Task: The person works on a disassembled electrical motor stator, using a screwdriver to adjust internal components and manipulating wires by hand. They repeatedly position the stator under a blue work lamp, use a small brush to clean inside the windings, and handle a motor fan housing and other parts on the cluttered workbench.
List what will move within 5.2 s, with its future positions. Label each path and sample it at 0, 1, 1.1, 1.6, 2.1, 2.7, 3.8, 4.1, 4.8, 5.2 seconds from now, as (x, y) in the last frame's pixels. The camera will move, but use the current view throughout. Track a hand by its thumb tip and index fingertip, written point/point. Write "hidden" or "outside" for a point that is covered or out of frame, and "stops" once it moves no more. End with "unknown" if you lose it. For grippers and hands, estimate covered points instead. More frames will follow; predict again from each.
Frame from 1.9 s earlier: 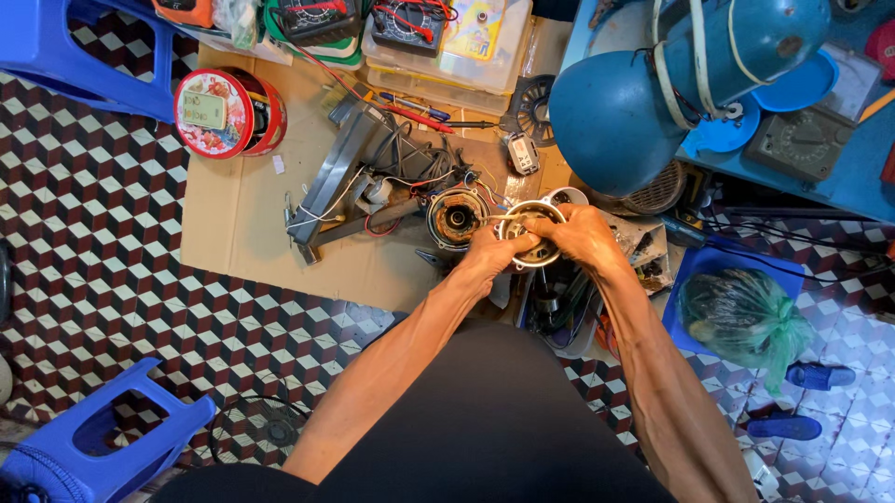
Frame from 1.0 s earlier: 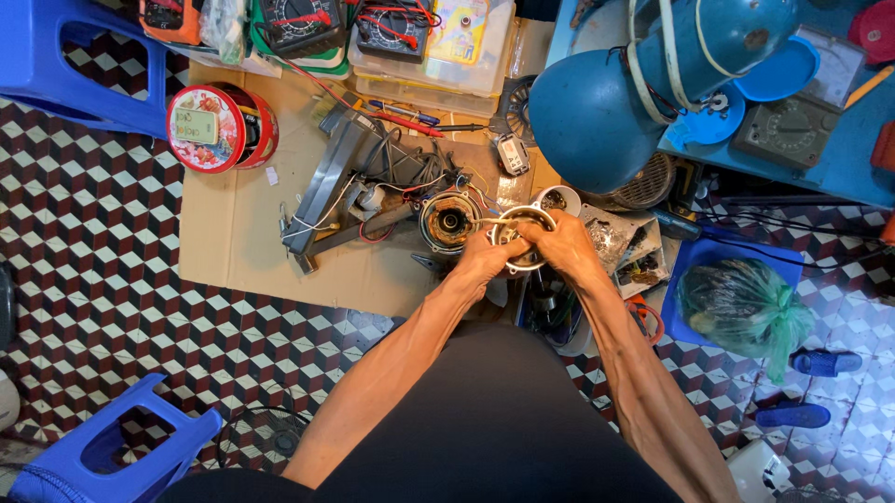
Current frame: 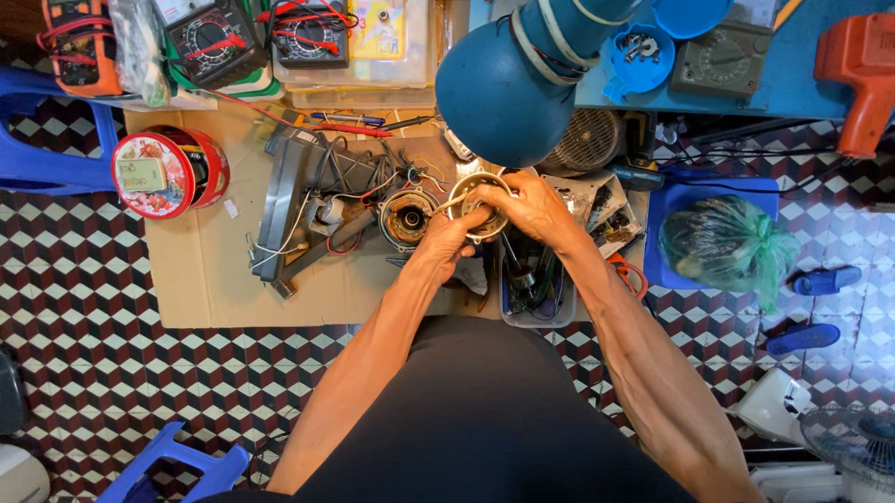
purple-handled screwdriver: hidden (567, 295) (567, 295) (567, 295) (567, 295) (564, 280) (562, 301) (550, 281) (544, 269) (542, 266)
right hand: (484, 190)/(488, 196) (555, 300)/(558, 304) (555, 303)/(557, 307) (546, 326)/(550, 336) (562, 293)/(563, 295) (557, 283)/(560, 286) (560, 326)/(566, 309) (546, 305)/(552, 292) (541, 297)/(554, 279) (542, 291)/(554, 274)

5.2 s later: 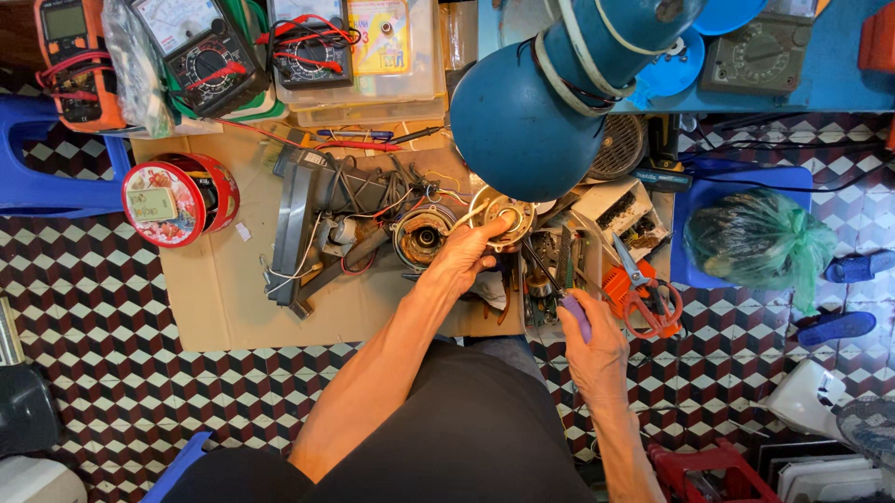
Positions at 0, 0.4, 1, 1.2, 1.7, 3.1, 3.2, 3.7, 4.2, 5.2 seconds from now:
purple-handled screwdriver: (564, 298) (559, 304) (613, 339) (598, 312) (579, 298) stops
thin metal pick tool: hidden hidden hidden hidden hidden (536, 289) (535, 285) (529, 284) (526, 280) (524, 271)
right hand: (562, 314)/(574, 294) (555, 320)/(568, 302) (599, 350)/(611, 340) (588, 326)/(602, 314) (606, 346)/(609, 342) (554, 317)/(553, 307) (552, 312)/(550, 300) (539, 283)/(526, 275) (530, 256)/(521, 254) (526, 249)/(523, 250)

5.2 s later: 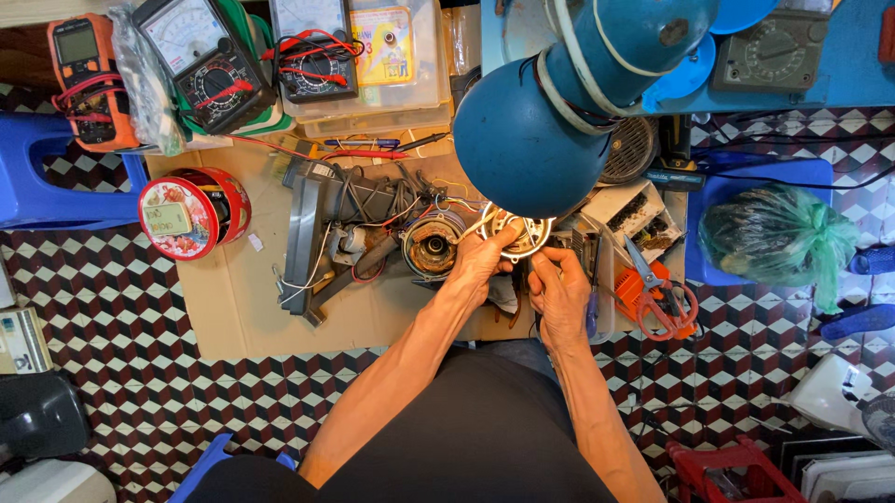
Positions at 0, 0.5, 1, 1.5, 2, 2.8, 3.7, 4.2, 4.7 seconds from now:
long metal forceps with loop handles: hidden hidden hidden hidden hidden hidden (598, 268) (601, 281) (731, 297)
right hand: (538, 255)/(536, 255) (535, 261)/(531, 259) (537, 260)/(531, 259) (542, 260)/(534, 257) (541, 261)/(531, 260) (569, 250)/(542, 253) (574, 291)/(575, 282) (600, 294)/(595, 280) (695, 320)/(686, 307)

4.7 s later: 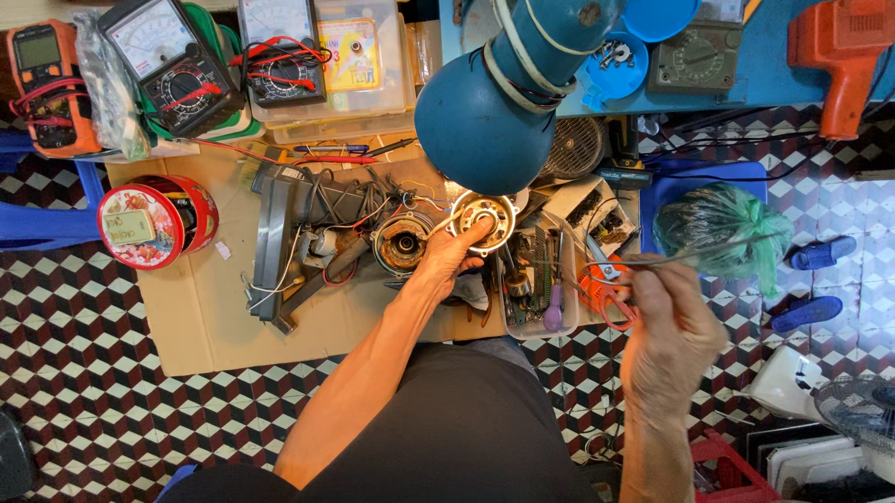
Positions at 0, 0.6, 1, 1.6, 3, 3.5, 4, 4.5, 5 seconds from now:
long metal forceps with loop handles: (668, 260) (601, 276) (621, 264) (566, 257) (540, 246) (606, 258) (508, 212) hidden hidden
left hand: (489, 220)/(489, 220) (486, 221)/(488, 226) (486, 221)/(489, 225) (485, 220)/(488, 225) (484, 221)/(487, 218) (486, 223)/(479, 211) (483, 223)/(478, 213) (482, 219)/(475, 207) (480, 223)/(473, 204)
right hand: (640, 283)/(633, 273) (582, 275)/(591, 269) (605, 277)/(610, 262) (574, 256)/(559, 258) (554, 243)/(547, 239) (619, 264)/(612, 249) (485, 207)/(483, 203) (480, 208)/(487, 210) (480, 202)/(486, 201)

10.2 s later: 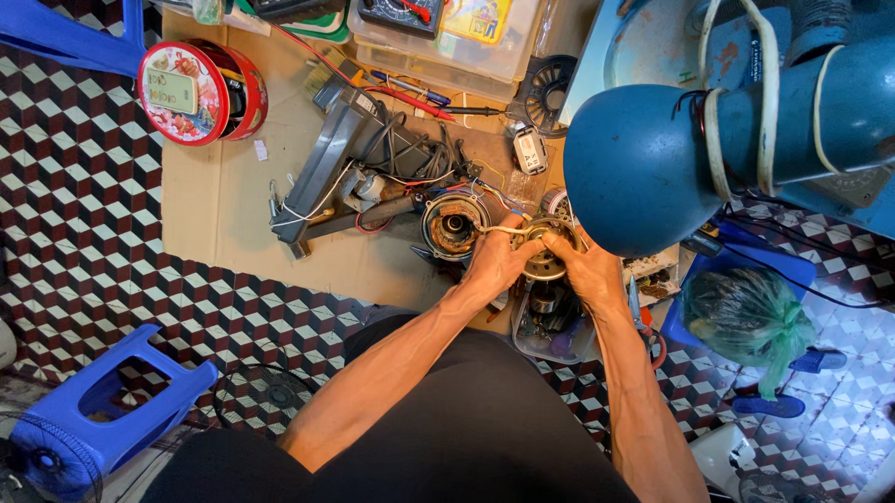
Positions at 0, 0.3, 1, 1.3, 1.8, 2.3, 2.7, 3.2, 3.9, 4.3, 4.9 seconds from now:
long metal forceps with loop handles: hidden hidden hidden hidden (580, 299) (598, 301) (595, 300) (579, 275) stops
left hand: (541, 244)/(532, 229) (540, 245)/(534, 231) (543, 243)/(537, 230) (544, 244)/(538, 228) (547, 243)/(543, 230) (550, 244)/(547, 238) (547, 247)/(549, 241) (542, 250)/(540, 247) stops
right hand: (547, 238)/(562, 215) (545, 239)/(567, 212) (550, 240)/(562, 219) (567, 233)/(560, 241) (594, 321)/(578, 322) (616, 323)/(603, 321) (609, 317)/(600, 315) (578, 281)/(568, 282) (577, 282)/(562, 286) (575, 277)/(562, 280) (575, 280)/(563, 288)

